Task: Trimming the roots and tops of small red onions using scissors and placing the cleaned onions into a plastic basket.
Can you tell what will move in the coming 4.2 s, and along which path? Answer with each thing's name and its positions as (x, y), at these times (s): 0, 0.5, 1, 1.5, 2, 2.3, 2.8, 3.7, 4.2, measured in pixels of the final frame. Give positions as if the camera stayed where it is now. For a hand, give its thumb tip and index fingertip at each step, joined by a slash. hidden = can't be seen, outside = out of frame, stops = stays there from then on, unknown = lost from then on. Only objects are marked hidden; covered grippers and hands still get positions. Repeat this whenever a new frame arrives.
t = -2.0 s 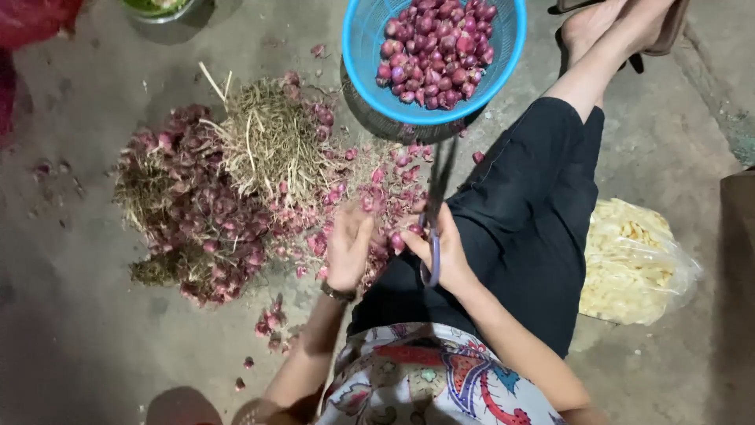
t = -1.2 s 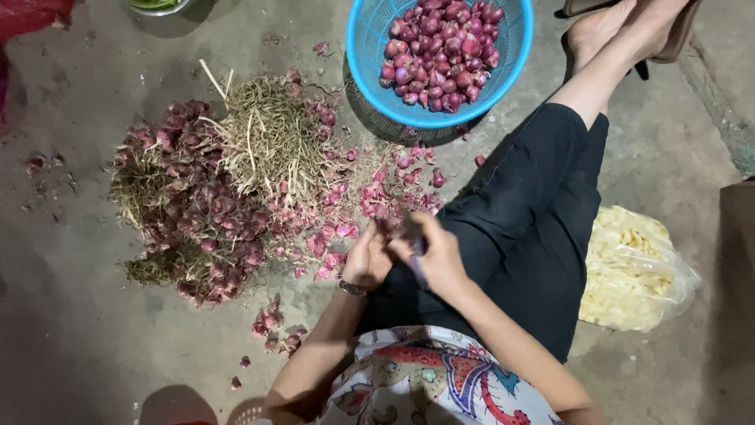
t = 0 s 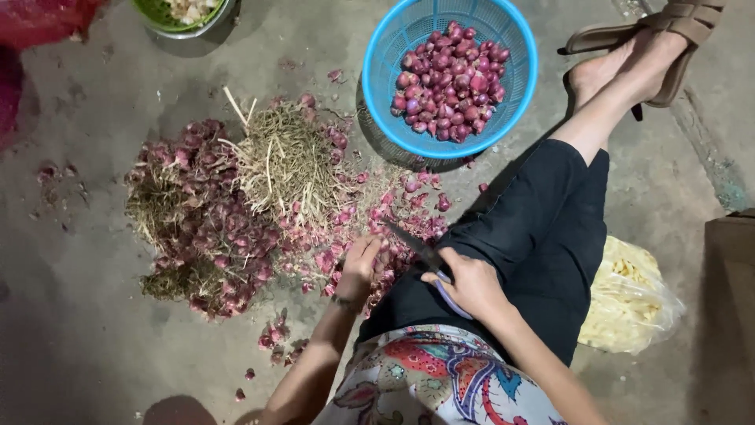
purple-handled scissors: (432, 261) (484, 251) (442, 242) (432, 251) (437, 236) (444, 230) (439, 240) (448, 235) (432, 232)
small red onion: (376, 231) (403, 189) hidden hidden hidden hidden hidden hidden hidden
small red onion: (377, 245) (378, 227) (379, 210) (378, 220) (387, 189) (405, 187) (390, 207) hidden hidden
left hand: (376, 238)/(383, 241) (406, 195)/(411, 177) (371, 212)/(386, 215) (381, 232)/(380, 222) (388, 191)/(389, 182) (406, 210)/(406, 189) (395, 214)/(401, 205) (351, 128)/(352, 121) (329, 169)/(322, 157)
right hand: (430, 279)/(441, 260) (466, 263)/(482, 251) (428, 264)/(444, 239) (422, 273)/(437, 245) (429, 255)/(443, 240) (436, 247)/(445, 237) (430, 266)/(444, 238) (443, 254)/(458, 241) (421, 249)/(431, 235)

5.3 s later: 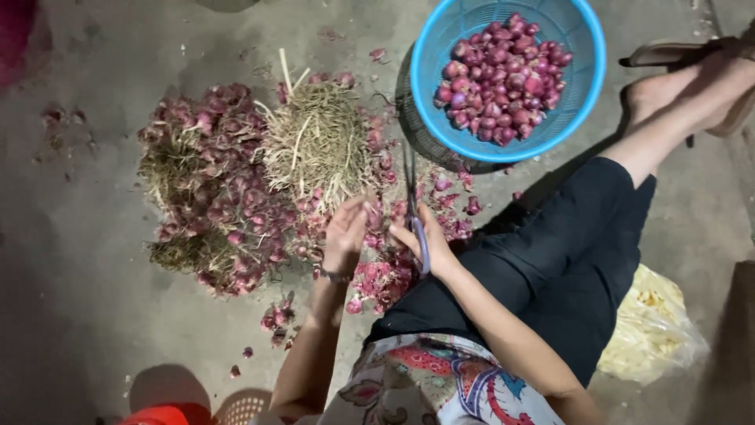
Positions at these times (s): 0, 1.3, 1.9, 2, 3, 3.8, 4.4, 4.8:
purple-handled scissors: (414, 210) (458, 243) (484, 226) (477, 230) (432, 271) (456, 237) (459, 239) (461, 230)
small red onion: (370, 210) (426, 249) (418, 233) (420, 233) (370, 207) (421, 245) (429, 245) (395, 218)
left hand: (367, 211)/(366, 195) (437, 267)/(432, 232) (420, 242)/(421, 211) (421, 245)/(423, 218) (383, 213)/(365, 191) (419, 255)/(431, 229) (431, 255)/(428, 223) (394, 223)/(399, 203)
right hand: (389, 231)/(400, 213) (435, 258)/(446, 230) (449, 243)/(472, 216) (438, 252)/(462, 220) (440, 283)/(424, 287) (432, 257)/(448, 225) (444, 257)/(448, 229) (443, 242)/(459, 216)

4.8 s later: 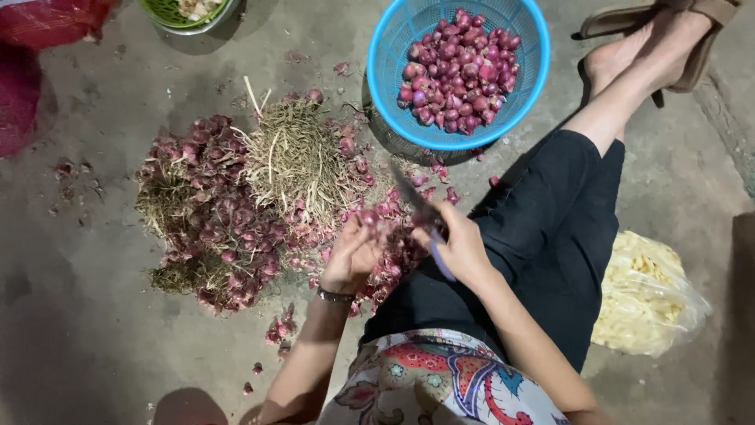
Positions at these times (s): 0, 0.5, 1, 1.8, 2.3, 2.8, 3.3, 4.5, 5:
purple-handled scissors: (428, 221) (397, 232) (412, 202) (406, 212) (366, 233) (361, 241) (388, 225) (405, 238) (423, 216)
onion bunch with pale dry stalks: (297, 155) (297, 155) (297, 155) (297, 155) (285, 163) (286, 168) (293, 162) stops
small red onion: (368, 218) (350, 205) (352, 182) hidden hidden hidden hidden hidden hidden
small red onion: hidden hidden hidden hidden (294, 205) (305, 219) (332, 229) (389, 255) (390, 255)
left hand: (367, 223)/(372, 204) (349, 212)/(354, 202) (360, 183)/(353, 177) (342, 129)/(338, 120) (297, 199)/(286, 190) (310, 216)/(302, 206) (340, 230)/(330, 210) (380, 260)/(390, 246) (382, 259)/(381, 239)
right hand: (413, 234)/(425, 208) (390, 256)/(401, 222) (410, 214)/(415, 201) (405, 198)/(403, 202) (362, 243)/(373, 245) (354, 257)/(365, 247) (366, 250)/(378, 226) (396, 261)/(397, 227) (406, 252)/(407, 228)

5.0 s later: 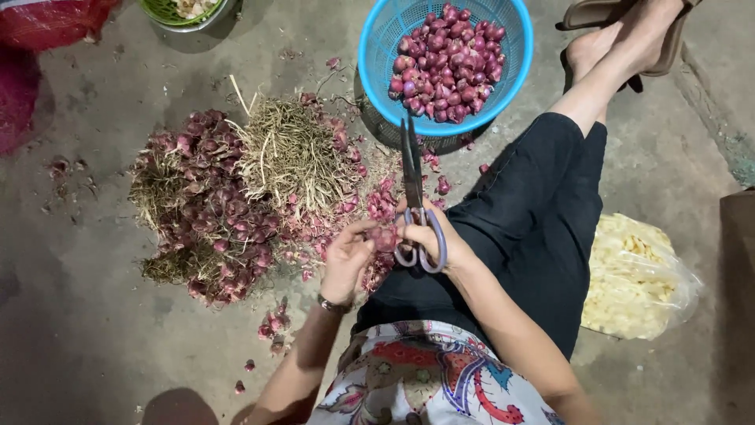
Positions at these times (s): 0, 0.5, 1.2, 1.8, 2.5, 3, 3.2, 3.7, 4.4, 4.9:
purple-handled scissors: (414, 198) (414, 225) (420, 214) (432, 215) (414, 219) (396, 223) (391, 223) (382, 222) (391, 198) (416, 174)
small red onion: (382, 237) (363, 220) (383, 229) (382, 233) (382, 240) (377, 249) (374, 245) (371, 231) (346, 189) (397, 97)
left hand: (375, 242)/(374, 223) (361, 221)/(364, 218) (390, 240)/(373, 230) (376, 235)/(374, 215) (384, 242)/(378, 223) (310, 277)/(305, 289) (331, 262)/(328, 243) (366, 228)/(368, 218) (358, 190)/(355, 180) (361, 116)/(364, 103)
right hand: (398, 233)/(399, 211) (394, 259)/(396, 232) (402, 228)/(413, 210) (407, 234)/(418, 213) (386, 258)/(397, 227) (379, 255)/(380, 232) (373, 252)/(378, 227) (374, 241)/(378, 215) (390, 215)/(397, 191) (409, 187)/(418, 181)

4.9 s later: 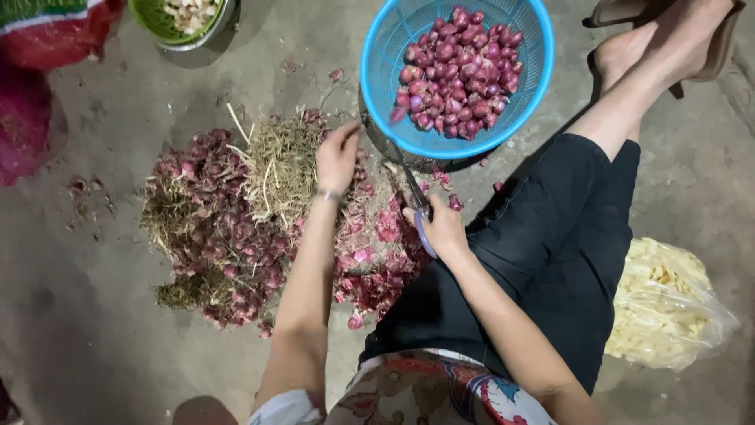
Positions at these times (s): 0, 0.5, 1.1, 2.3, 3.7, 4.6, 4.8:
purple-handled scissors: (420, 201) (410, 209) (369, 251) (366, 251) (438, 288) (451, 267) (456, 285)
onion bunch with pale dry stalks: (287, 168) (284, 172) (285, 186) (283, 189) (286, 221) stops
small red onion: hidden hidden (304, 234) (319, 247) (400, 290) (411, 299) (408, 304)
left hand: (358, 138)/(361, 123) (345, 180)/(345, 169) (311, 238)/(294, 229) (315, 248)/(306, 233) (388, 301)/(386, 278) (390, 304)/(401, 286) (379, 294)/(394, 280)
right hand: (413, 216)/(423, 207) (400, 222)/(412, 213) (363, 262)/(382, 265) (357, 265)/(374, 262) (412, 310)/(425, 274) (429, 297)/(436, 267) (417, 312)/(436, 276)

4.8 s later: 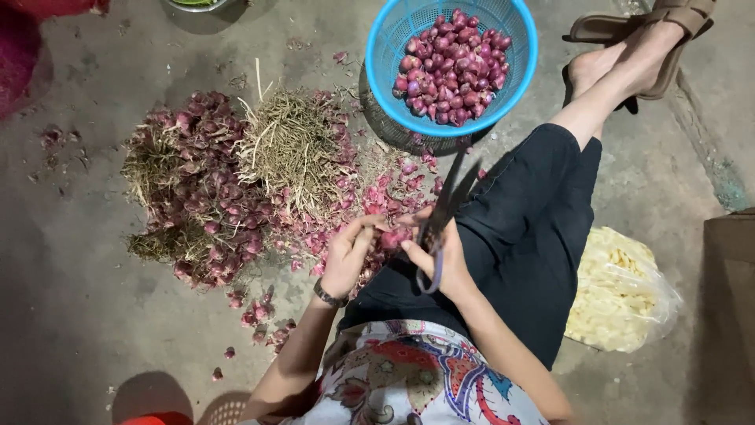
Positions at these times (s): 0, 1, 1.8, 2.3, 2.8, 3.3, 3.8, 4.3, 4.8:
purple-handled scissors: (439, 221) (444, 216) (429, 232) (433, 229) (426, 227) (432, 233) (427, 232) (431, 213) (417, 217)
left hand: (368, 226)/(383, 218) (379, 247)/(380, 248) (396, 255)/(391, 226) (378, 242)/(387, 234) (386, 239)/(397, 244) (392, 247)/(388, 226) (390, 246)/(384, 237) (372, 250)/(385, 240) (389, 236)/(380, 217)
right hand: (401, 244)/(422, 212) (412, 237)/(426, 213) (400, 256)/(411, 223) (400, 251)/(414, 219) (398, 256)/(408, 225) (399, 249)/(419, 218) (405, 246)/(419, 231) (406, 235)/(417, 215) (390, 240)/(403, 217)

